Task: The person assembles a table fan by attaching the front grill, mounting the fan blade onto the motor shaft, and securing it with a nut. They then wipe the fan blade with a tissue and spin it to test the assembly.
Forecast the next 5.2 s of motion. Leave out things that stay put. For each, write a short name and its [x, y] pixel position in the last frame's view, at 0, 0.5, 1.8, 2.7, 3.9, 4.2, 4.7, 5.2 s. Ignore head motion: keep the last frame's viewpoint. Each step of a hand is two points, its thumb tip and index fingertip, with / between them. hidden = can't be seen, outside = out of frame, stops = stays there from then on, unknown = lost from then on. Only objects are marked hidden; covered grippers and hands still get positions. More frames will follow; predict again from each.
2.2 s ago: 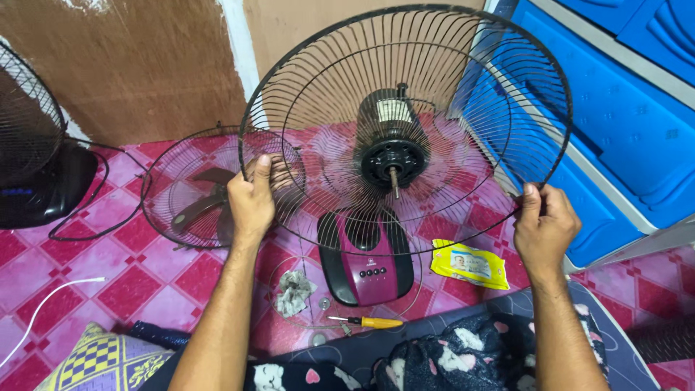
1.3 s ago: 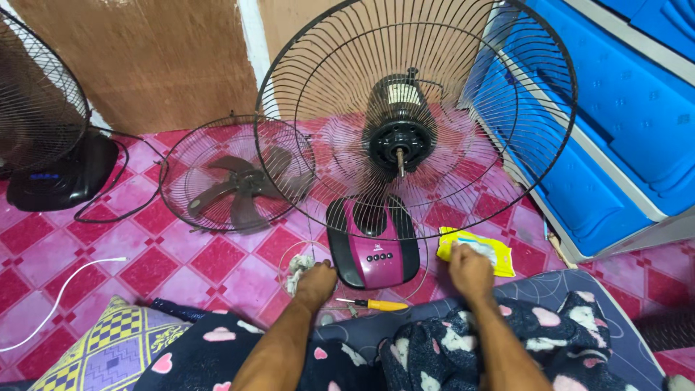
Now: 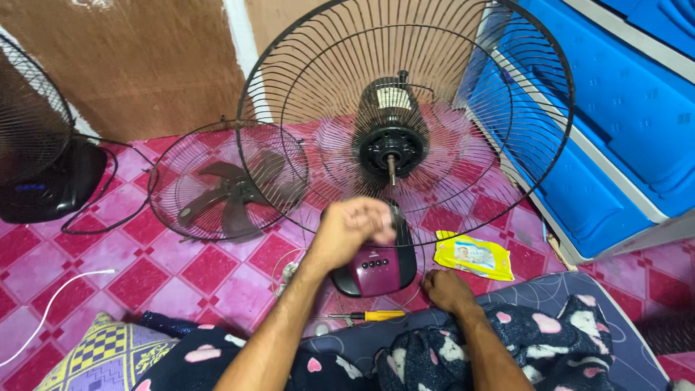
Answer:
translucent gray fan blade: [237, 188] [237, 188] [237, 188] [237, 188] [37, 88] outside [270, 243] [428, 229]
small metal washer: hidden [396, 185] [405, 162] [394, 159] stops
left hand: [382, 221]/[390, 217] [392, 192]/[391, 178] [403, 173]/[401, 156] [307, 279]/[302, 271] [141, 162]/[157, 169] [51, 200]/[107, 137] [232, 247]/[309, 248] [331, 254]/[369, 278]
right hand: [423, 281]/[428, 284] [423, 284]/[427, 285] [422, 286]/[427, 287] [421, 286]/[426, 286] [418, 283]/[424, 285] [417, 280]/[423, 281] [451, 256]/[445, 255] [486, 289]/[460, 229]

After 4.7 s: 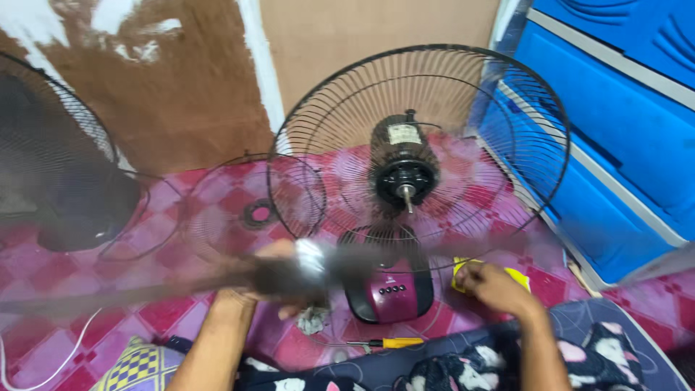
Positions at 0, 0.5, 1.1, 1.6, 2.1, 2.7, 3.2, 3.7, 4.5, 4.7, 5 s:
translucent gray fan blade: [291, 272] [433, 258] [453, 256] [349, 211] [313, 195] [317, 200] [384, 236] [393, 248] [389, 224] [392, 229] [406, 240]
round whitish plastic blade nut: [339, 355] [339, 355] [339, 355] [339, 355] [361, 327] [387, 293] [464, 244] hidden hidden hidden hidden
left hand: [256, 275]/[325, 276] [346, 281]/[383, 306] [346, 263]/[354, 235] [314, 231]/[310, 212] [287, 218]/[282, 195] [291, 223]/[295, 200] [356, 251]/[363, 227] [367, 255]/[372, 229] [360, 237]/[369, 215] [364, 240]/[371, 216] [382, 247]/[383, 224]
right hand: [466, 283]/[460, 283] [498, 316]/[470, 257] [468, 275]/[468, 256] [415, 321]/[421, 324] [334, 358]/[338, 343] [408, 293]/[393, 282] [468, 242]/[454, 234] [417, 210]/[427, 188] [418, 229]/[416, 209] [423, 241]/[419, 224] [470, 227]/[480, 207]

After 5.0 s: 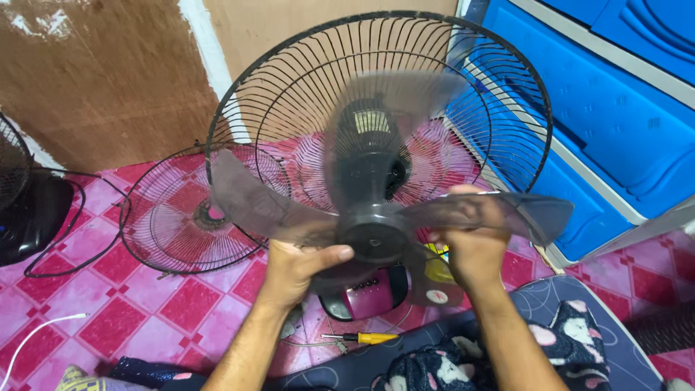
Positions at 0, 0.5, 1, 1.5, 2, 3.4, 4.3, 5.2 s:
translucent gray fan blade: [375, 236] [382, 212] [376, 202] [372, 217] [374, 219] [377, 204] [373, 193] [364, 193]
round whitish plastic blade nut: hidden [464, 241] [450, 225] [438, 237] [433, 239] [425, 229] [433, 224] [439, 234]
left hand: [349, 251]/[348, 224] [356, 230]/[355, 206] [352, 218]/[330, 190] [345, 232]/[329, 204] [348, 235]/[331, 206] [364, 216]/[315, 186] [359, 205]/[322, 194] [370, 224]/[362, 203]
right hand: [441, 218]/[451, 197] [456, 217]/[447, 208] [419, 231]/[425, 210] [413, 234]/[418, 230] [413, 236]/[418, 233] [411, 217]/[415, 213] [423, 210]/[431, 197] [438, 224]/[453, 183]

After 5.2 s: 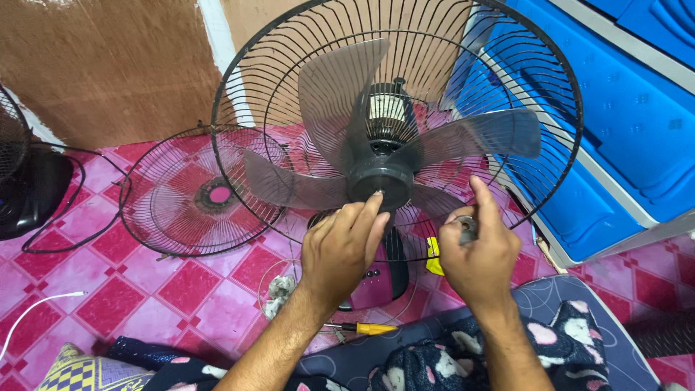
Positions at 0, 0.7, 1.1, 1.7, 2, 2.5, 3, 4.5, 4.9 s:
small metal washer: [466, 226] hidden hidden [448, 236] [447, 237] [436, 235] [427, 234] [381, 202] [385, 197]
round whitish plastic blade nut: [466, 232] hidden hidden [450, 245] [447, 246] [437, 244] [428, 243] [411, 258] [403, 228]
left hand: [385, 218]/[378, 195] [383, 219]/[387, 192] [378, 224]/[387, 196] [382, 231]/[387, 193] [378, 236]/[386, 196] [377, 230]/[383, 200] [368, 198]/[388, 204] [369, 206]/[372, 199] [376, 200]/[376, 190]
right hand: [455, 221]/[474, 180] [374, 293]/[364, 293] [389, 284]/[371, 264] [438, 230]/[450, 192] [437, 230]/[467, 183] [437, 222]/[426, 215] [424, 234]/[415, 216] [424, 267]/[405, 213] [404, 244]/[396, 214]

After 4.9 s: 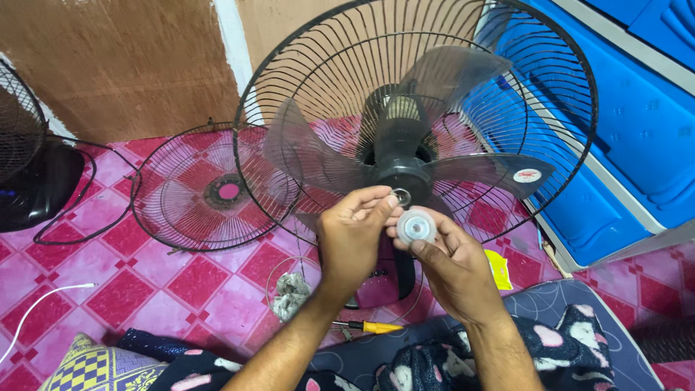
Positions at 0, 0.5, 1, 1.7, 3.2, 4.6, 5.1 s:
table fan with black rear grill and magenta base: [400, 154] [400, 154] [400, 154] [401, 155] [402, 161] [409, 165] [411, 163]
translucent gray fan blade: [403, 181] [403, 181] [403, 181] [406, 184] [432, 179] [436, 183] [440, 182]
round whitish plastic blade nut: [416, 227] [423, 219] [422, 214] [408, 202] [458, 193] [452, 199] [450, 196]
left hand: [391, 199]/[391, 189] [398, 200]/[398, 188] [386, 201]/[381, 188] [356, 183]/[355, 174] [408, 222]/[409, 211] stops
right hand: [418, 243]/[408, 213] [432, 235]/[420, 206] [417, 230]/[434, 201] [404, 219]/[414, 198] [454, 200]/[464, 187] [487, 210]/[485, 201] [482, 209]/[484, 189]

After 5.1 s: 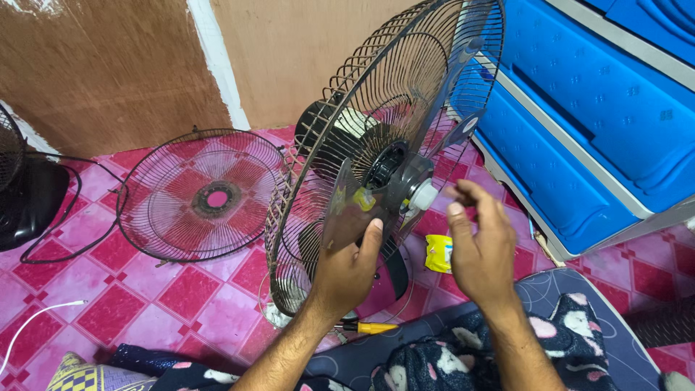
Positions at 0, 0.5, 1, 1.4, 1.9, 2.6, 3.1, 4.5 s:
translucent gray fan blade: [408, 182] [405, 182] [399, 182] [402, 182] [400, 186] [400, 184] [392, 180] [393, 180]
round whitish plastic blade nut: [425, 195] [421, 194] [415, 193] [418, 194] [420, 197] [423, 195] [410, 189] [408, 190]
left hand: [376, 223]/[384, 212] [375, 225]/[381, 214] [368, 222]/[373, 199] [377, 224]/[382, 209] [376, 225]/[378, 222] [375, 225]/[376, 215] [371, 223]/[374, 216] [370, 214]/[374, 194]
right hand: [456, 207]/[458, 186] [444, 201]/[438, 203] [414, 211]/[427, 182] [430, 186]/[415, 213] [417, 208]/[430, 198] [430, 195]/[424, 206] [409, 211]/[424, 180] [408, 210]/[419, 180]

